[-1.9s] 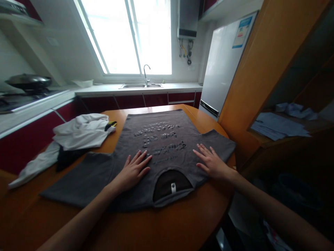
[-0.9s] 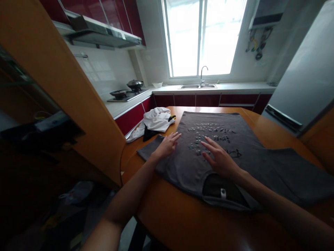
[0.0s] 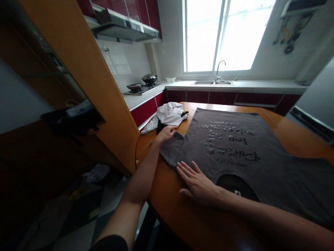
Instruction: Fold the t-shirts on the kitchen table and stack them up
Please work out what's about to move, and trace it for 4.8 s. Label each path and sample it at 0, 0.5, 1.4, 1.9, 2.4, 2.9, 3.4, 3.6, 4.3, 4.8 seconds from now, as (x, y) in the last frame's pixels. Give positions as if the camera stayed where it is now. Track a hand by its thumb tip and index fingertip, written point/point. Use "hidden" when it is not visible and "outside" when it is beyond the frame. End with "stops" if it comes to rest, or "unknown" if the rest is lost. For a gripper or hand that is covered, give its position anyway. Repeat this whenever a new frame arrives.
left hand: (175, 131)/(177, 127) (162, 142)/(160, 138) (190, 131)/(189, 129) (179, 131)/(181, 131) (194, 141)/(196, 135) (196, 146)/(197, 138) (185, 134)/(187, 134) (186, 135)/(188, 135) (186, 134)/(186, 134) (194, 142)/(195, 136)
right hand: (179, 193)/(175, 169) (198, 149)/(195, 148) (201, 143)/(197, 145) (203, 151)/(199, 146) (205, 147)/(202, 138) (206, 149)/(205, 138) (206, 149)/(203, 143) (207, 149)/(203, 142) (207, 152)/(205, 146) (199, 156)/(197, 146)

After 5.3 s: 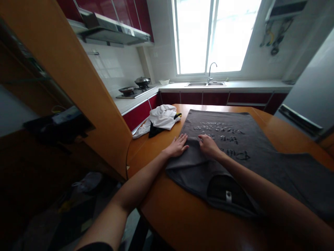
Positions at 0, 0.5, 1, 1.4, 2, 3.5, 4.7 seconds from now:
left hand: (188, 146)/(189, 137) (189, 147)/(188, 135) (190, 148)/(190, 139) (188, 146)/(190, 138) (184, 159)/(188, 149) (194, 147)/(195, 140) (197, 144)/(196, 136)
right hand: (199, 141)/(196, 138) (192, 137)/(192, 138) (195, 136)/(192, 133) (192, 155)/(192, 145) (192, 155)/(192, 145) (196, 176)/(195, 160) (199, 174)/(198, 159)

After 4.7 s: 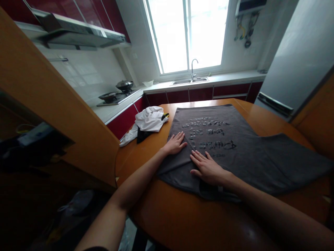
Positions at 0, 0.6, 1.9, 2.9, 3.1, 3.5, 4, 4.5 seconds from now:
right hand: (191, 171)/(189, 156) (191, 172)/(189, 156) (192, 172)/(189, 157) (179, 200)/(171, 179) (195, 167)/(190, 151) (289, 147)/(292, 139) (314, 161)/(324, 158) (280, 149)/(285, 133)

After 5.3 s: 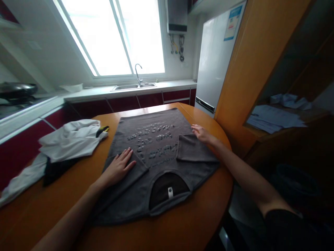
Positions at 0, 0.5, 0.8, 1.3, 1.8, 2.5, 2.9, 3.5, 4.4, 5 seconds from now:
left hand: (134, 161)/(133, 150) (146, 155)/(146, 145) (177, 160)/(183, 156) (175, 134)/(176, 133) (180, 133)/(180, 132) (190, 145)/(190, 137) (160, 139)/(160, 132) (128, 169)/(127, 158) (135, 175)/(137, 161) (135, 175)/(137, 161)

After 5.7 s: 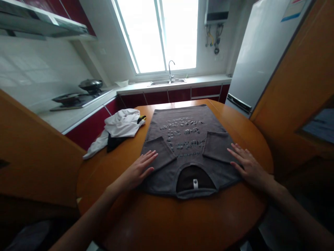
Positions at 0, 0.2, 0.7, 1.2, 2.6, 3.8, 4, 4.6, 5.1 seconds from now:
dark gray printed t-shirt: (184, 135) (184, 135) (184, 135) (184, 135) (184, 136) (182, 129) (183, 129) (183, 127) (182, 126)
left hand: (154, 169)/(159, 156) (153, 175)/(159, 161) (179, 219)/(187, 190) (142, 197)/(150, 188) (149, 150)/(149, 154) (149, 134)/(148, 135) (148, 131)/(147, 132) (151, 130)/(149, 130) (142, 152)/(140, 152)
right hand: (232, 162)/(227, 150) (233, 165)/(228, 153) (219, 202)/(208, 180) (241, 181)/(232, 172) (225, 140)/(225, 143) (219, 123)/(220, 124) (218, 122)/(219, 123) (215, 122)/(217, 123) (229, 138)/(231, 141)

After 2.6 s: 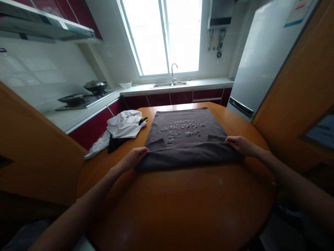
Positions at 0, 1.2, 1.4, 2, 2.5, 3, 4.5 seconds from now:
dark gray printed t-shirt: (185, 138) (184, 131) (184, 130) (184, 129) (184, 128) (183, 130) (183, 146)
left hand: (149, 152)/(149, 155) (150, 135)/(149, 136) (150, 133)/(149, 134) (153, 132)/(151, 132) (142, 154)/(141, 153) (140, 153)/(139, 154) (139, 151)/(138, 152)
right hand: (226, 143)/(226, 147) (220, 126)/(222, 127) (220, 125)/(221, 127) (216, 126)/(219, 126) (231, 142)/(232, 145) (231, 145)/(231, 147) (228, 144)/(230, 146)

